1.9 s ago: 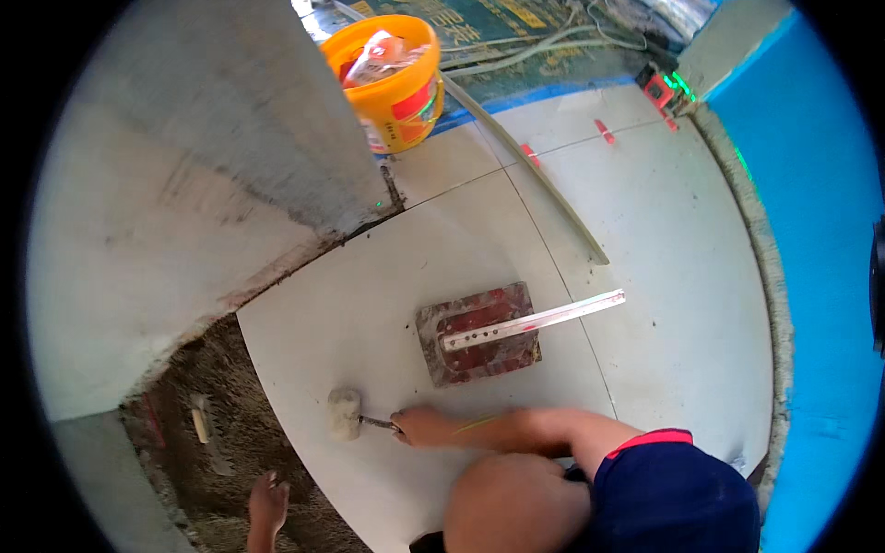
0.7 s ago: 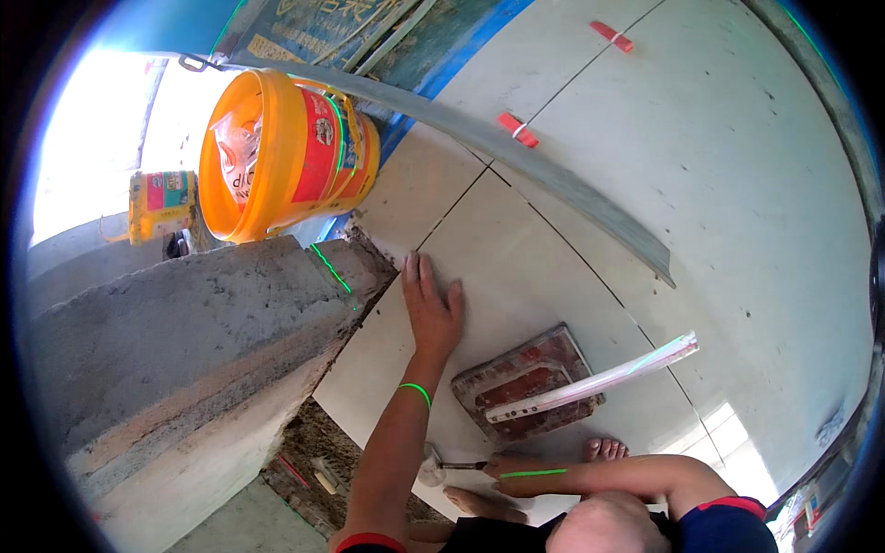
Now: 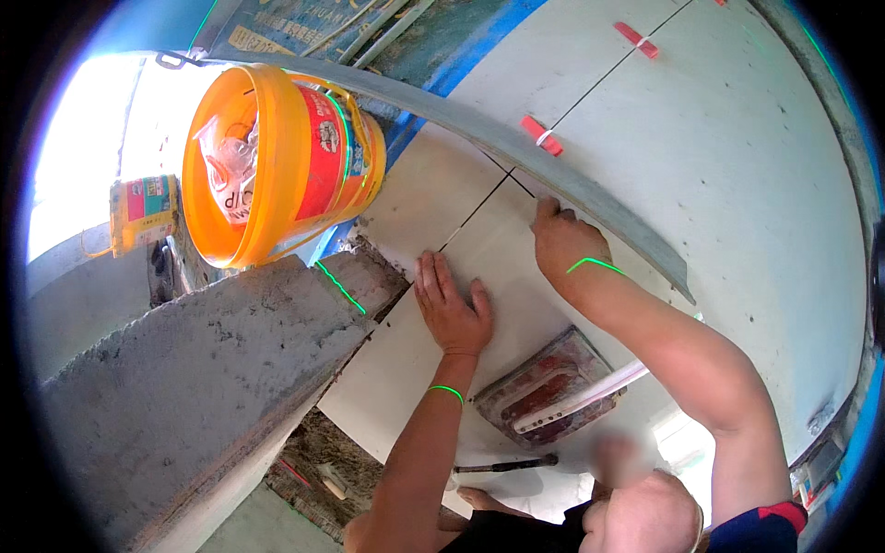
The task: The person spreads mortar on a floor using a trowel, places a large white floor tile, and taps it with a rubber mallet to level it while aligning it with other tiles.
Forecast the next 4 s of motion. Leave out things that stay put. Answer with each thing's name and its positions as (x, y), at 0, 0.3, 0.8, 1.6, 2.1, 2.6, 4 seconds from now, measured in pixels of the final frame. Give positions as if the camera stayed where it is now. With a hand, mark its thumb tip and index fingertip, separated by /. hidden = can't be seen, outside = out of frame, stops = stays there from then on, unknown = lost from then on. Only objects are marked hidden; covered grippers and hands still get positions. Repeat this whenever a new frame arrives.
left hand: (476, 283)/(438, 255) (473, 282)/(439, 253) (471, 282)/(435, 254) (472, 282)/(435, 253) (484, 277)/(445, 247) (434, 432)/(429, 410) (742, 465)/(758, 457)
right hand: (547, 232)/(557, 214) (552, 220)/(550, 206) (526, 397)/(524, 384) (536, 242)/(528, 199) (563, 405)/(558, 395) (546, 475)/(547, 461) (407, 548)/(415, 544)

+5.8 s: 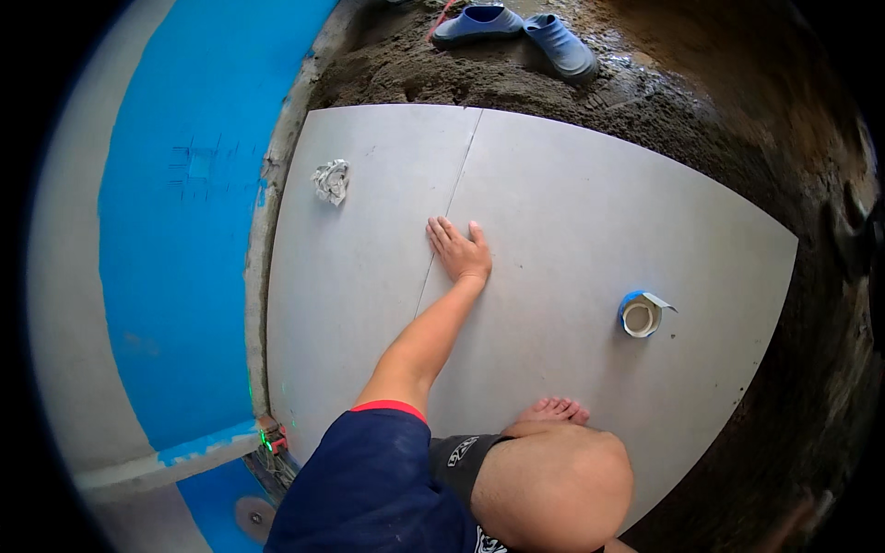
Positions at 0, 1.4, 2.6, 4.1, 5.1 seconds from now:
white-headed rubber mallet: hidden (732, 193) (616, 128) (677, 54) (618, 103)
left hand: (472, 224)/(437, 219) (462, 121)/(451, 126) (490, 123)/(466, 122) (472, 117)/(461, 122) (480, 111)/(486, 113)
right hand: (809, 452)/(801, 452) (740, 206)/(744, 248) (624, 103)/(646, 125) (664, 60)/(667, 84) (623, 106)/(635, 130)

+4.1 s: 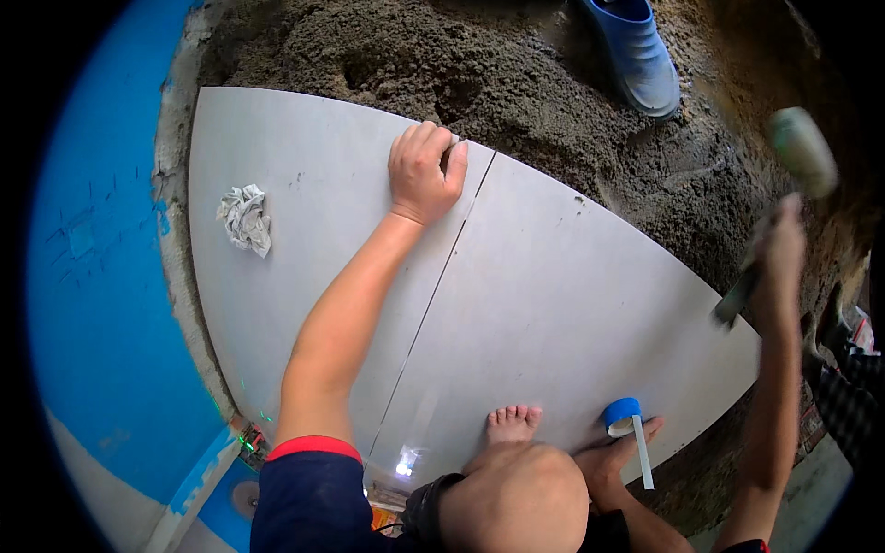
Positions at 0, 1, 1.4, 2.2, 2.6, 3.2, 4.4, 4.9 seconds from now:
white-headed rubber mallet: (788, 191) (692, 217) (705, 191) (666, 222) (780, 344) (687, 443) (673, 222) (682, 232)
left hand: (460, 150)/(441, 160) (475, 144)/(483, 146) (474, 152)/(484, 151) (485, 151)/(488, 150) (447, 133)/(455, 127) (428, 117)/(435, 111) (491, 150)/(489, 140) (494, 154)/(494, 143)
right hand: (774, 196)/(758, 227) (700, 236)/(698, 276) (726, 214)/(732, 252) (736, 190)/(733, 225) (775, 372)/(761, 396) (698, 460)/(685, 465) (709, 231)/(696, 254) (718, 231)/(704, 258)

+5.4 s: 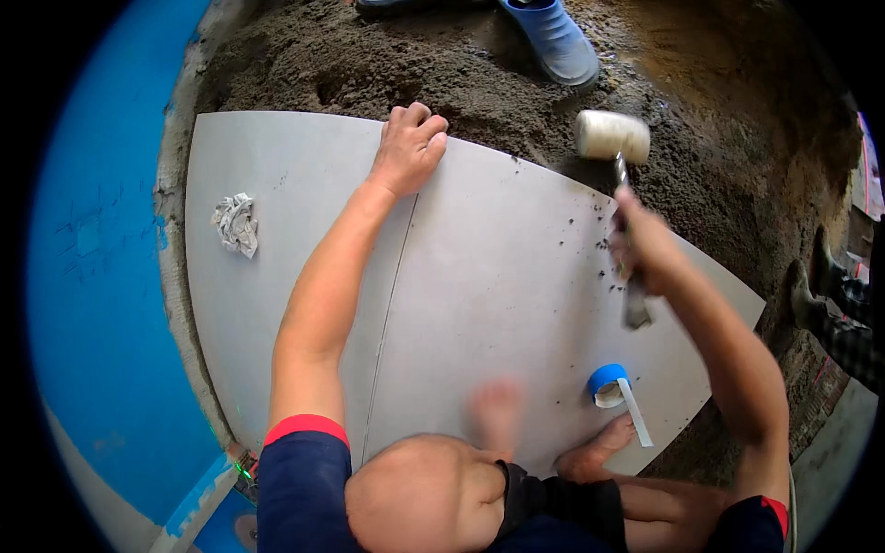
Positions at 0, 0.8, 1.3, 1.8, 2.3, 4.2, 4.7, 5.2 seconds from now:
white-headed rubber mallet: (619, 169) (746, 251) (705, 372) (705, 355) (690, 300) (450, 460) stops
left hand: (447, 136)/(446, 128) (406, 130)/(414, 128) (422, 135)/(432, 132) (383, 214)/(374, 188) (426, 478)/(409, 477) (469, 526)/(475, 536) unknown
right hand: (672, 168)/(668, 198) (731, 293)/(734, 317) (690, 399)/(692, 414) (697, 369)/(693, 377) (707, 309)/(716, 309) (443, 466)/(453, 464) (437, 459)/(447, 459) (445, 460)/(456, 460)

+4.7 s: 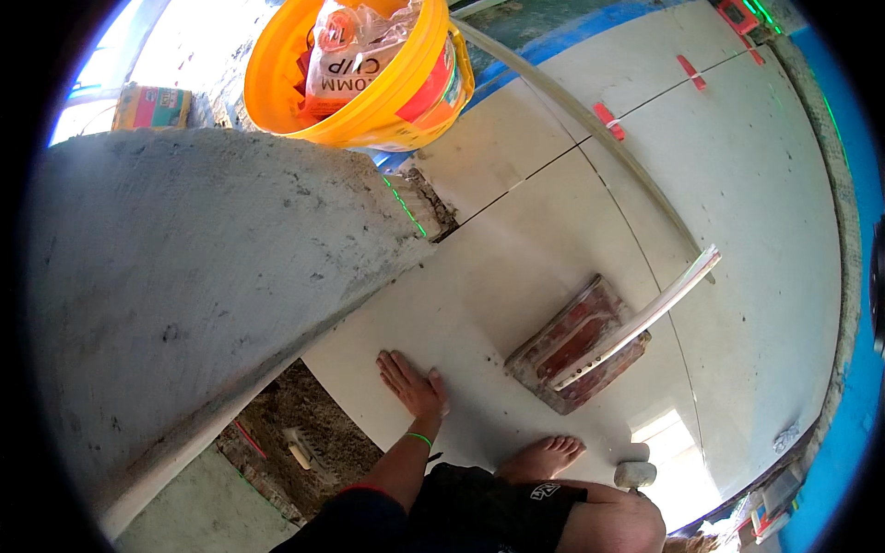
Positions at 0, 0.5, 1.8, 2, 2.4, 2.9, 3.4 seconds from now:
white-headed rubber mallet: (635, 482) (632, 481) (621, 474) (626, 477) outside (513, 542) (503, 545)
right hand: (648, 484)/(644, 494) (642, 486)/(637, 496) (617, 482)/(608, 494) (624, 485)/(613, 503) outside (515, 540)/(514, 536) (501, 545)/(500, 542)

